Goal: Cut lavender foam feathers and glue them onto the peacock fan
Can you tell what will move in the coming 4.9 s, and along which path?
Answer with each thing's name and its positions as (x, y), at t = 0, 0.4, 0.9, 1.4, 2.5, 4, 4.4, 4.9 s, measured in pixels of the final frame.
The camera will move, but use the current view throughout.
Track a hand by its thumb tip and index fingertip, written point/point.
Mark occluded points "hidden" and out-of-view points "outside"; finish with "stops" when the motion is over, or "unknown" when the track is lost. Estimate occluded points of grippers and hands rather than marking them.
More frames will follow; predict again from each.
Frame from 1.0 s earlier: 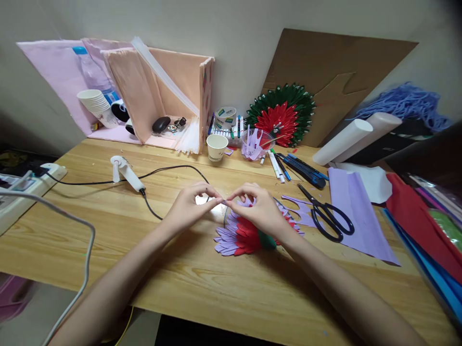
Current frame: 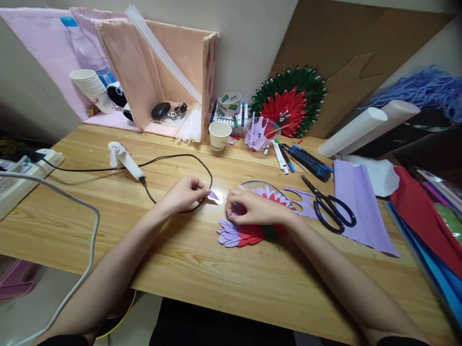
small lavender foam feather: (214, 196) (221, 207) (227, 212) (226, 214) (228, 214) (230, 216) stops
left hand: (213, 191)/(209, 197) (219, 202)/(217, 207) (227, 208)/(224, 212) (225, 210)/(223, 214) (226, 210)/(224, 213) (229, 218)/(228, 215) stops
right hand: (235, 218)/(231, 218) (237, 217)/(235, 218) (238, 216)/(235, 217) (236, 219)/(234, 219) (238, 217)/(235, 218) (238, 215)/(235, 215) (240, 219)/(239, 220) (239, 223)/(241, 225)

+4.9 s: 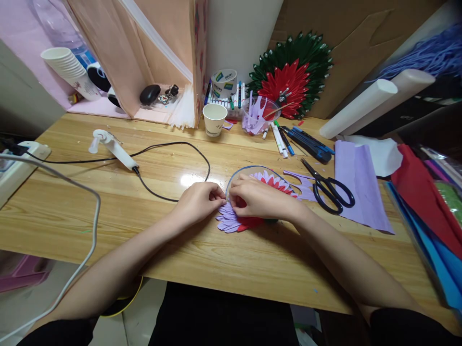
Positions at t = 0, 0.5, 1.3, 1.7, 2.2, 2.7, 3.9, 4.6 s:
left hand: (225, 201)/(225, 201) (225, 204)/(222, 203) (225, 204)/(227, 205) (226, 203)/(226, 206) (224, 202)/(223, 203) (221, 194)/(221, 198) (229, 205)/(229, 206) (232, 210)/(234, 210)
right hand: (236, 208)/(238, 211) (236, 208)/(239, 210) (238, 203)/(238, 207) (237, 202)/(238, 205) (238, 206)/(239, 208) (238, 207)/(239, 210) (244, 201)/(246, 204) (246, 201)/(248, 203)

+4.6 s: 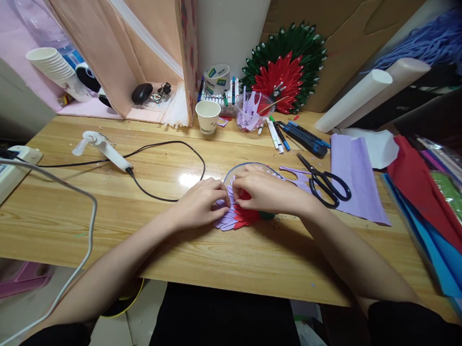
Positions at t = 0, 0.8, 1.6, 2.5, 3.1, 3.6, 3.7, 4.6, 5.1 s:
red and lavender peacock fan: (253, 204) (253, 204) (256, 198) (257, 192) (253, 193) (251, 192) (251, 192) (263, 183) (265, 155)
left hand: (228, 208)/(230, 208) (228, 208)/(229, 209) (235, 228)/(230, 172) (237, 188)/(235, 189) (249, 181)/(246, 179) (229, 136)/(228, 141) (214, 125)/(213, 129) (231, 198)/(227, 156) (209, 160)/(198, 141)
right hand: (241, 199)/(243, 201) (241, 199)/(244, 201) (284, 173)/(282, 173) (302, 179)/(296, 186) (299, 187)/(299, 201) (300, 185)/(298, 200) (302, 183)/(298, 197) (303, 183)/(301, 191) (302, 169)/(293, 172)

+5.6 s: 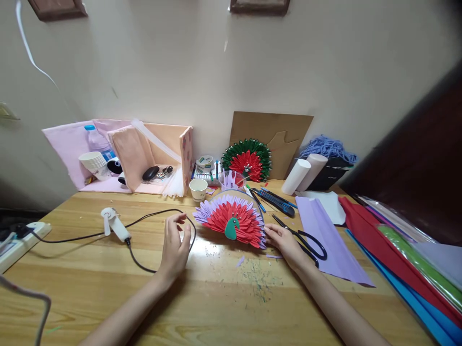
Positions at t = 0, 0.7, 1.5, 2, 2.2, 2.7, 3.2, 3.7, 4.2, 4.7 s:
red and lavender peacock fan: (232, 219) (234, 233) stops
lavender foam scrap with cutouts: (273, 254) (281, 245) (291, 227) (281, 239) (277, 235) (277, 235) (237, 179) (236, 178) (237, 182) (238, 183)
left hand: (188, 225)/(186, 217) (196, 232)/(194, 221) (293, 232)/(290, 237) (278, 234)/(278, 241) (276, 224)/(278, 236) (278, 223)/(274, 229) (232, 174)/(233, 170) (245, 185)/(238, 190) (243, 187)/(241, 189) (244, 176)/(239, 180)
right hand: (263, 228)/(260, 232) (276, 248)/(268, 235) (298, 226)/(291, 220) (283, 234)/(279, 223) (284, 236)/(280, 225) (283, 236)/(283, 228) (290, 226)/(285, 224) (318, 222)/(314, 222) (302, 242)/(304, 238) (300, 244)/(304, 239)

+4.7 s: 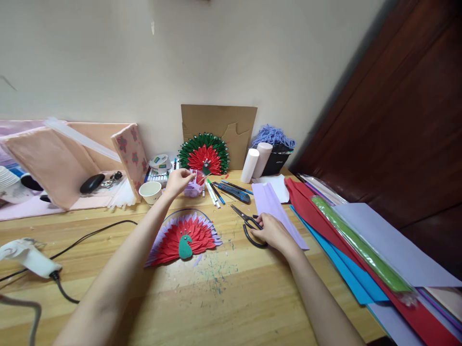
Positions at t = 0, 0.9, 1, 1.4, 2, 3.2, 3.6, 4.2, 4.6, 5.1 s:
red and lavender peacock fan: (184, 237) (184, 237) (184, 237) (184, 237) (170, 251) outside outside hidden hidden (102, 215)
black scissors: (250, 224) (246, 221) (245, 221) (230, 224) stops
white hot glue gun: (32, 259) (32, 259) (32, 259) (32, 259) (32, 259) (32, 259) (32, 259) outside (91, 227) (168, 206)
left hand: (196, 174)/(194, 178) (197, 170)/(195, 167) (193, 164)/(191, 164) (174, 247)/(179, 268) (155, 276)/(165, 271) outside (1, 310)/(21, 300) unknown
right hand: (253, 229)/(257, 224) (251, 226)/(252, 221) (248, 223)/(248, 220) (226, 222)/(220, 223) (202, 223)/(209, 229) outside/(4, 287) outside/(9, 290) outside/(4, 295) (83, 248)/(88, 229) (157, 222)/(157, 227)

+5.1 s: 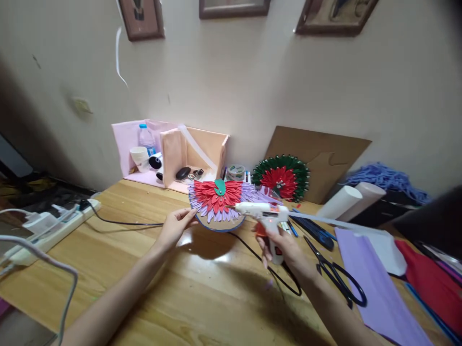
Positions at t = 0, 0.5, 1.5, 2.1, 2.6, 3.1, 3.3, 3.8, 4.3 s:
red and lavender peacock fan: (220, 203) (221, 208) (222, 210) (222, 210) (221, 209) (212, 207) stops
white hot glue gun: (266, 215) (253, 219) (253, 221) (254, 220) (300, 199) (279, 209) (273, 214) (258, 223) (265, 219)
left hand: (199, 210)/(202, 211) (203, 216)/(204, 218) (203, 218)/(206, 218) (203, 218)/(206, 217) (197, 212)/(201, 214) (185, 204)/(188, 206) (184, 203)/(187, 205) (188, 205)/(191, 208) (188, 205)/(191, 206)
right hand: (265, 228)/(255, 232) (252, 227)/(248, 239) (252, 230)/(247, 243) (253, 228)/(249, 240) (301, 206)/(292, 212) (277, 213)/(268, 222) (272, 218)/(265, 229) (258, 227)/(255, 243) (262, 222)/(258, 236)

